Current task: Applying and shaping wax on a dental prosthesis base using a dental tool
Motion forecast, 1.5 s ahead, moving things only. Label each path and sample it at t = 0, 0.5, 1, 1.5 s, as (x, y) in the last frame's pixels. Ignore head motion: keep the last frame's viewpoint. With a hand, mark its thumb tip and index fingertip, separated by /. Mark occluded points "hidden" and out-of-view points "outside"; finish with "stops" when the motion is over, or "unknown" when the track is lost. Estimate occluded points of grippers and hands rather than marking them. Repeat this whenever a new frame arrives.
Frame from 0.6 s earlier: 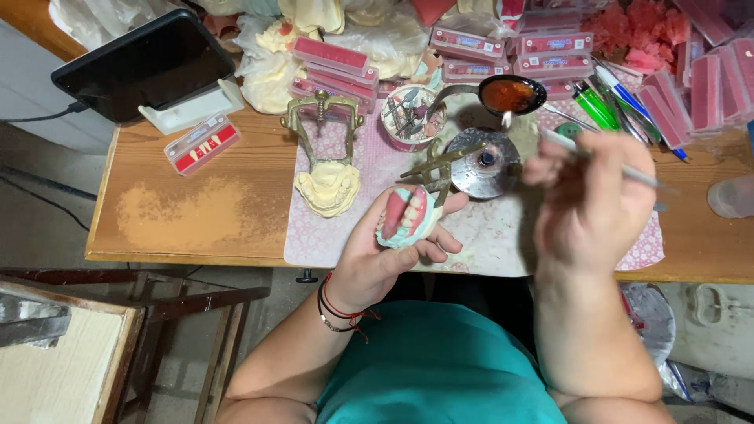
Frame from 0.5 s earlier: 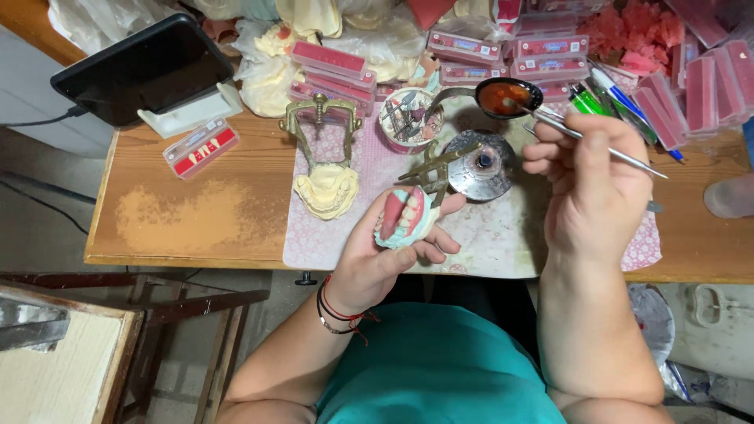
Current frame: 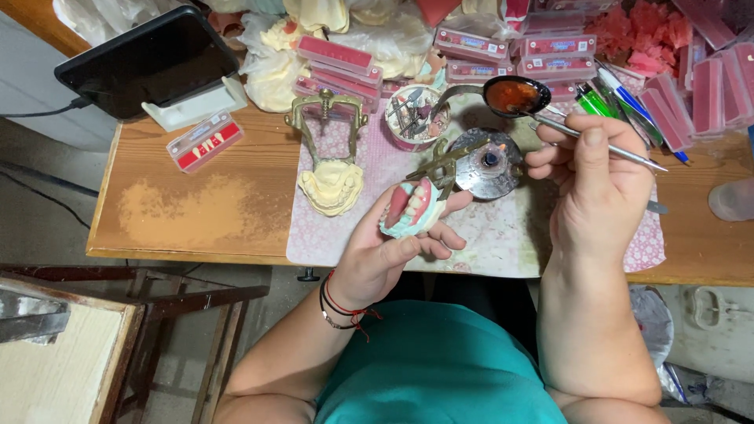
metal dental wax spatula: (589, 139) (515, 221) (513, 234) (507, 238)
right hand: (595, 125)/(575, 123) (530, 226)/(505, 214) (523, 243)/(503, 227) (520, 246)/(499, 231)

